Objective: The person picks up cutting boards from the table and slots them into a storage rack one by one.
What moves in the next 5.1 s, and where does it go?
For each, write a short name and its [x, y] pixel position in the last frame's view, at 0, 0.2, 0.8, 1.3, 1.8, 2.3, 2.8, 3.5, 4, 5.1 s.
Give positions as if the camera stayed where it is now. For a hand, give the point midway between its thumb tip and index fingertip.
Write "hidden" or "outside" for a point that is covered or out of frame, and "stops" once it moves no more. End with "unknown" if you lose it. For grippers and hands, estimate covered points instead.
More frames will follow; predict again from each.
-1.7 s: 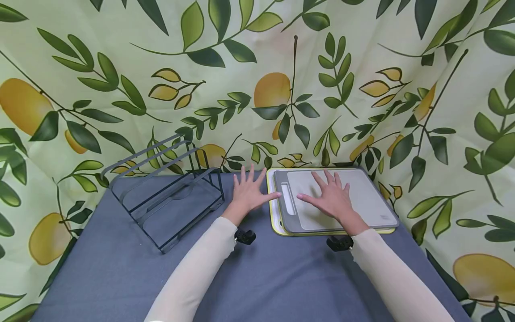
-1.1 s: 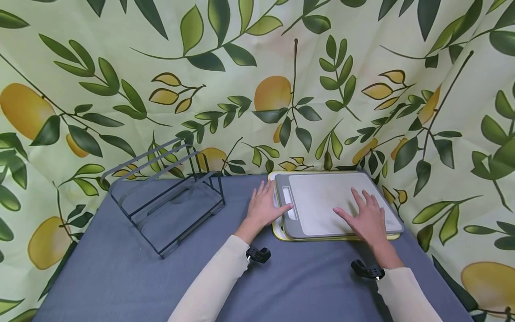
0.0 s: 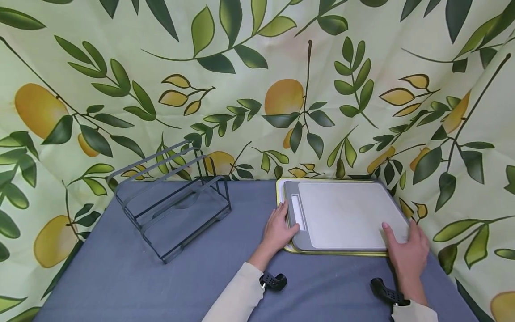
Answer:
gray-rimmed white cutting board: [346, 214] [346, 214] [346, 214] [344, 214] [343, 214] [342, 214] [342, 214] [339, 214] stops
left hand: [295, 212] [295, 213] [293, 213] [290, 213] [290, 213] [286, 211] [288, 208] [285, 208] stops
right hand: [407, 224] [409, 227] [404, 229] [402, 231] [400, 229] [394, 231] [393, 234] [389, 232] [389, 230] [398, 230]

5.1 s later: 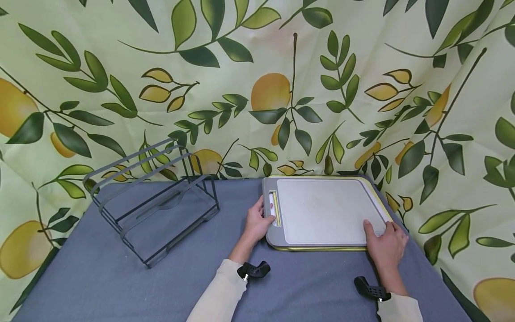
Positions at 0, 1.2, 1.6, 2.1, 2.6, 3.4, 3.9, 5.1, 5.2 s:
gray-rimmed white cutting board: [324, 211] [323, 211] [322, 210] [320, 211] [319, 211] [316, 210] [314, 210] stops
left hand: [270, 207] [269, 206] [268, 207] [266, 206] [265, 206] [263, 206] [261, 206] [257, 203] [257, 202]
right hand: [385, 224] [381, 227] [381, 227] [378, 226] [377, 226] [374, 226] [373, 226] [369, 226] [368, 226]

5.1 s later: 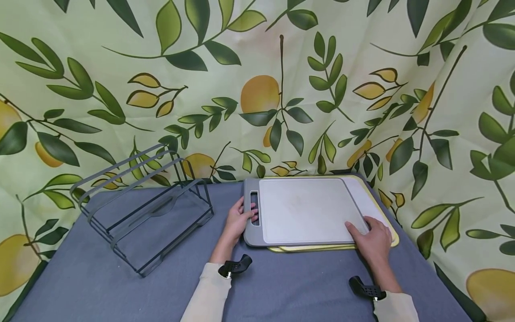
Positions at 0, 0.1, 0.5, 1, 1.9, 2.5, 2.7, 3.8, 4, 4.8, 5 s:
gray-rimmed white cutting board: [304, 210] [304, 210] [302, 209] [300, 209] [299, 210] [299, 208] [298, 207] [293, 206] stops
right hand: [362, 223] [362, 224] [359, 224] [358, 224] [360, 222] [359, 214] [357, 208] [350, 208] stops

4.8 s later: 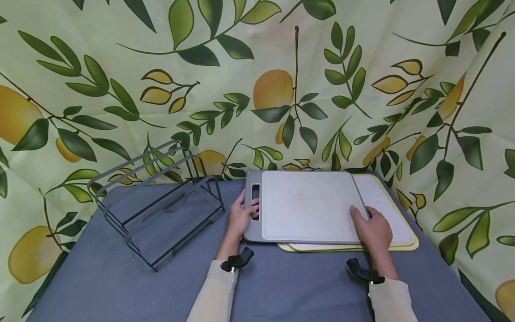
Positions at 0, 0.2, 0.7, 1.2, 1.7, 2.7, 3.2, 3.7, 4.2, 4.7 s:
gray-rimmed white cutting board: [307, 206] [305, 207] [301, 207] [297, 203] [300, 201] [300, 200] [297, 201] [288, 200] [276, 199] [255, 193]
left hand: [253, 199] [252, 200] [248, 200] [244, 195] [250, 196] [248, 197] [245, 200] [233, 199] [219, 199] [186, 196]
right hand: [366, 211] [366, 210] [365, 209] [364, 205] [367, 205] [371, 202] [370, 200] [360, 199] [347, 196] [324, 185]

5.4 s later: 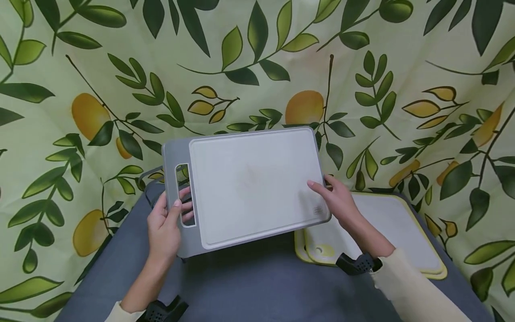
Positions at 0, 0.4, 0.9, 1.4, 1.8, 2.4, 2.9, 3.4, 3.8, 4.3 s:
gray-rimmed white cutting board: [248, 190] [223, 175] [198, 162] [185, 144] [169, 132] [159, 124] [159, 126] [150, 118] [145, 117] [140, 115]
left hand: [180, 191] [152, 188] [123, 181] [108, 165] [89, 155] [76, 142] [82, 142] [68, 133] [68, 133] [64, 133]
right hand: [316, 179] [302, 162] [286, 143] [276, 124] [261, 117] [247, 112] [241, 112] [237, 109] [234, 108] [230, 109]

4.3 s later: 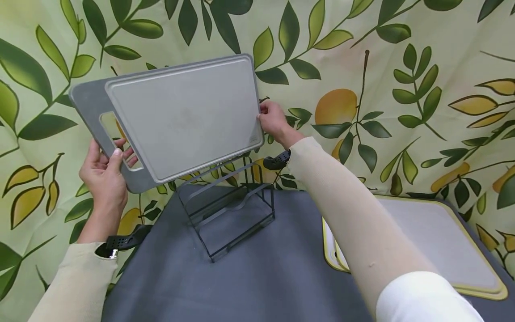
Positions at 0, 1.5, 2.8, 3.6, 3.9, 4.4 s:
gray-rimmed white cutting board: [175, 120] [179, 128] [191, 146] [202, 156] [204, 157] [209, 163]
left hand: [110, 138] [118, 147] [131, 161] [147, 169] [147, 173] [152, 177]
right hand: [258, 111] [258, 118] [264, 136] [273, 147] [274, 149] [276, 156]

